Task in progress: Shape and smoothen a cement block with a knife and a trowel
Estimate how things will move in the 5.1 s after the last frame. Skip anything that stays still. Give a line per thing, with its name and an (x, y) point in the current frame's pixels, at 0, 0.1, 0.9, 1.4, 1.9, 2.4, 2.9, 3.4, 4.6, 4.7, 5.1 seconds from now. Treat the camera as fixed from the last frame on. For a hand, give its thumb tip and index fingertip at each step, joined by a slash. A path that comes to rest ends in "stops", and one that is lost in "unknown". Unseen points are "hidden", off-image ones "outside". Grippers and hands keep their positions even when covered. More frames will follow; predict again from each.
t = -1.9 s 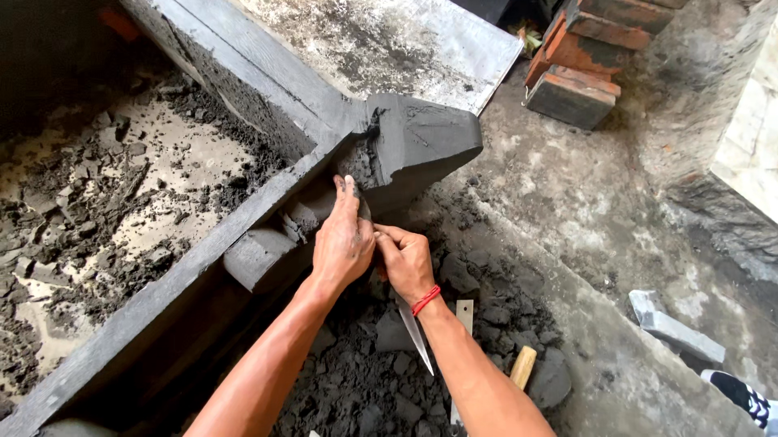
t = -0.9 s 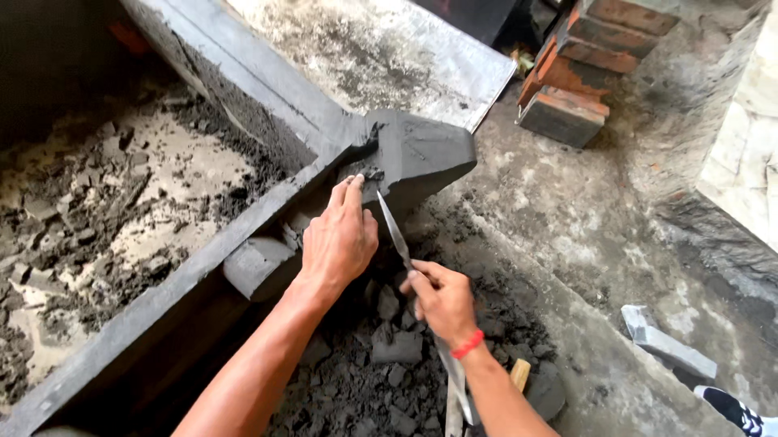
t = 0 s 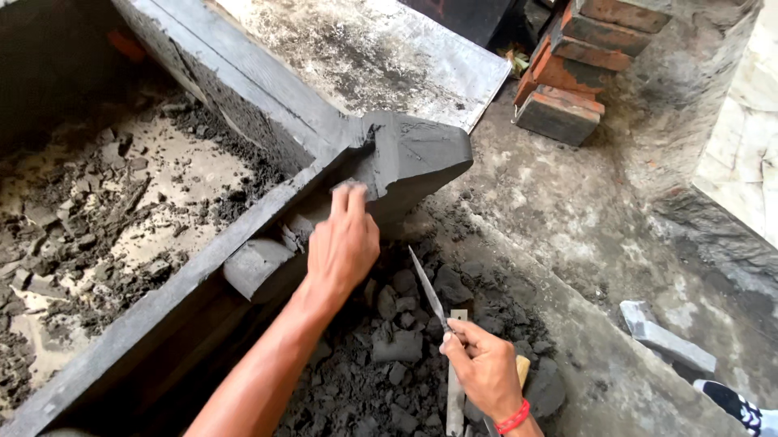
double-ended steel carving knife: (457, 350) (462, 347) (420, 290) (405, 246) (406, 240) (406, 244) (407, 258) (417, 256) (393, 257) stops
left hand: (374, 216)/(368, 197) (361, 204)/(358, 177) (376, 225)/(398, 236) (395, 219)/(397, 226) (401, 213)/(404, 222) (399, 215)/(400, 227) (401, 219)/(401, 229) (405, 224)/(410, 233) (370, 229)/(368, 182) (369, 230)/(368, 182) (372, 229)/(373, 172)
right hand: (446, 336)/(446, 322) (450, 333)/(450, 318) (407, 286)/(407, 267) (395, 235)/(397, 221) (398, 227)/(400, 215) (396, 227)/(394, 215) (401, 241)/(389, 235) (407, 244)/(407, 230) (385, 228)/(377, 219) (384, 229)/(374, 222) (389, 231)/(381, 222)

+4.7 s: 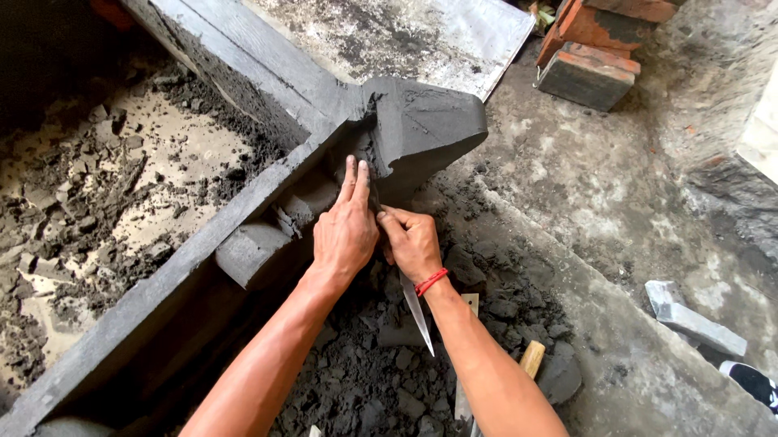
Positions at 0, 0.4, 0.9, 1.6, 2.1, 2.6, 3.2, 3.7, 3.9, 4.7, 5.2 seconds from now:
double-ended steel carving knife: (391, 246) (394, 245) (450, 313) (398, 244) (437, 318) (405, 241) (402, 242) (401, 239) (399, 237) (406, 263) (392, 237)
left hand: (364, 216)/(363, 161) (369, 213)/(368, 150) (390, 253)/(374, 232) (368, 194)/(368, 150) (374, 220)/(391, 231) (391, 197)/(396, 204) (379, 196)/(384, 199) (369, 196)/(376, 199) (367, 199)/(374, 201) (380, 227)/(384, 217) (366, 206)/(367, 198)
right hand: (381, 214)/(372, 205) (388, 215)/(380, 205) (434, 296)/(433, 279) (389, 217)/(378, 207) (427, 303)/(417, 297) (393, 216)/(386, 207) (382, 212)/(374, 201) (374, 217)/(370, 203) (371, 219)/(368, 205) (390, 252)/(383, 241) (377, 220)/(366, 223)

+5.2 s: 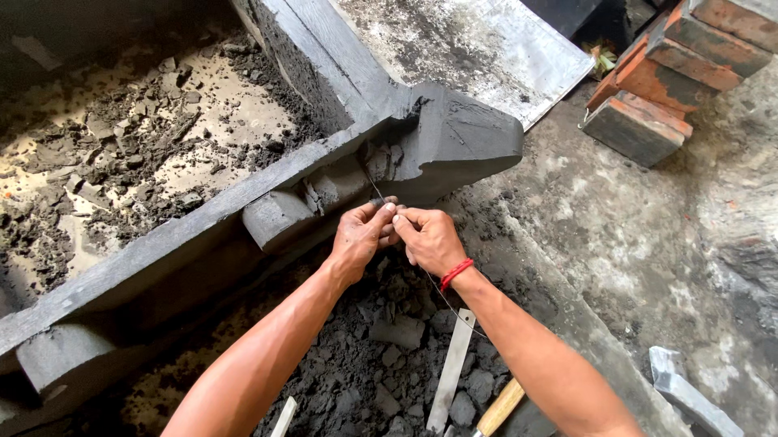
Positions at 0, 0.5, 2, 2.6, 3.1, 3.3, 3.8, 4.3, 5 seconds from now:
double-ended steel carving knife: (408, 240) (468, 263) (419, 61) (413, 53) (417, 52) (419, 64) (416, 70) (418, 68) (418, 52)
left hand: (391, 205)/(393, 199) (377, 280)/(370, 275) (313, 373)/(326, 364) (315, 378)/(326, 368) (317, 382)/(328, 374) (320, 378)/(332, 373) (325, 378)/(336, 375) (325, 390)/(336, 383) (323, 404)/(337, 394)
right hand: (398, 220)/(387, 221) (455, 254)/(441, 243) (396, 98)/(418, 93) (389, 91)/(406, 87) (393, 92)/(409, 86) (391, 103)/(412, 95) (387, 110)/(408, 101) (389, 104)/(412, 102) (387, 93)/(409, 86)

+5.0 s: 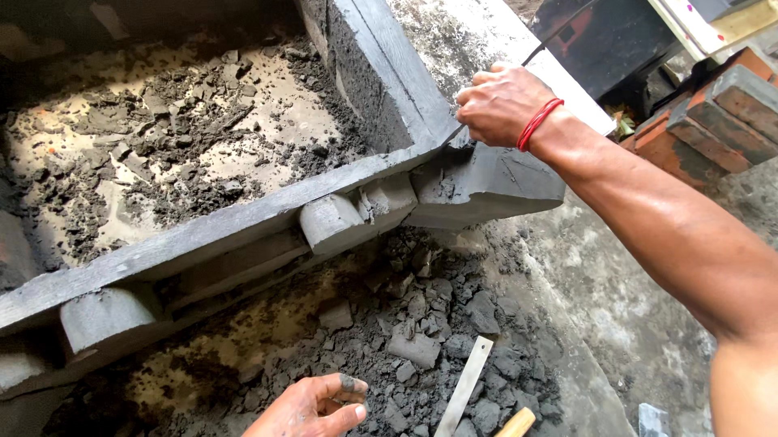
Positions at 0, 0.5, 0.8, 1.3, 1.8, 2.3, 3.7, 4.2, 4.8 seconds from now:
double-ended steel carving knife: (498, 92) (491, 98) (503, 88) (626, 212) (528, 310) (489, 436) (436, 274) (435, 272) (444, 271)
left hand: (364, 402)/(370, 396) (370, 396)/(374, 388) (370, 398)/(375, 394) (408, 384)/(387, 427) outside (414, 358)/(413, 350) (418, 228)/(414, 219) stops
right hand: (462, 122)/(481, 120) (463, 116)/(488, 122) (477, 110)/(500, 115) (577, 223)/(577, 211) (504, 311)/(492, 297) outside/(453, 410) (431, 258)/(421, 247) (427, 258)/(419, 247) (430, 254)/(425, 242)

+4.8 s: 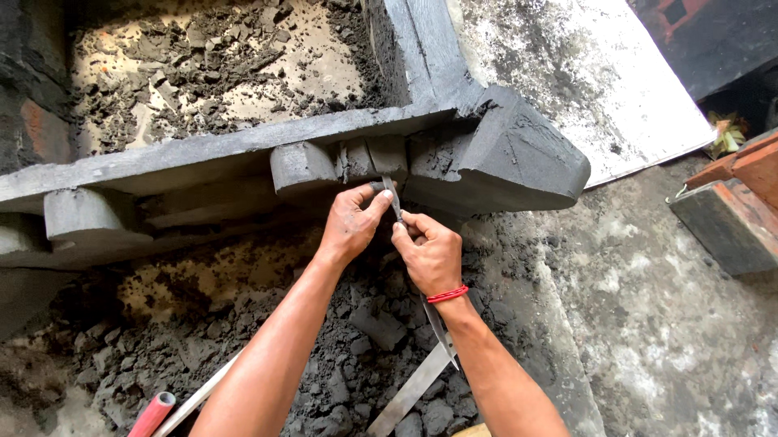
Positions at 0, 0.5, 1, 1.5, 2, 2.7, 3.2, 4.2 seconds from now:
double-ended steel carving knife: (411, 249) (417, 244) (419, 243) (435, 280) (419, 271) (416, 244) (419, 242) (421, 237)
left hand: (390, 191)/(397, 183) (391, 192)/(399, 195) (403, 187)/(395, 173) (412, 230)/(397, 191) (398, 203)/(405, 213) (406, 198)/(413, 202) (408, 194)/(397, 212) (400, 160)/(397, 169)
right hand: (398, 226)/(398, 213) (405, 221)/(407, 208) (404, 219)/(407, 207) (427, 267)/(427, 251) (406, 255)/(407, 236) (404, 223)/(405, 213) (410, 222)/(410, 211) (413, 218)/(411, 211)

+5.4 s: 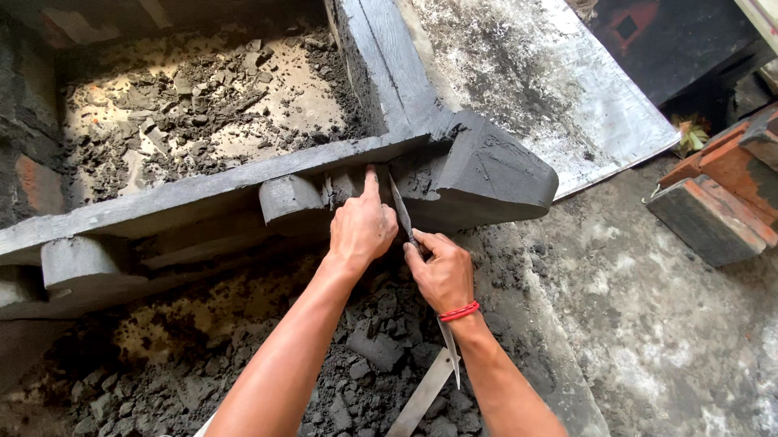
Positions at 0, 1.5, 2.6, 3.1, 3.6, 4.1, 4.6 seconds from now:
double-ended steel carving knife: (421, 261) (403, 263) (408, 256) (412, 255) (441, 323) (445, 293) (409, 354)
left hand: (383, 210)/(371, 169) (396, 227)/(403, 231) (402, 227)/(407, 231) (403, 221)/(407, 231) (387, 216)/(407, 227) (400, 188)/(422, 161) (377, 217)/(394, 228)
right hand: (408, 246)/(411, 231) (394, 248)/(393, 233) (405, 243)/(398, 232) (407, 236)/(396, 231) (426, 316)/(428, 296) (440, 294)/(444, 270) (403, 345)/(399, 326)

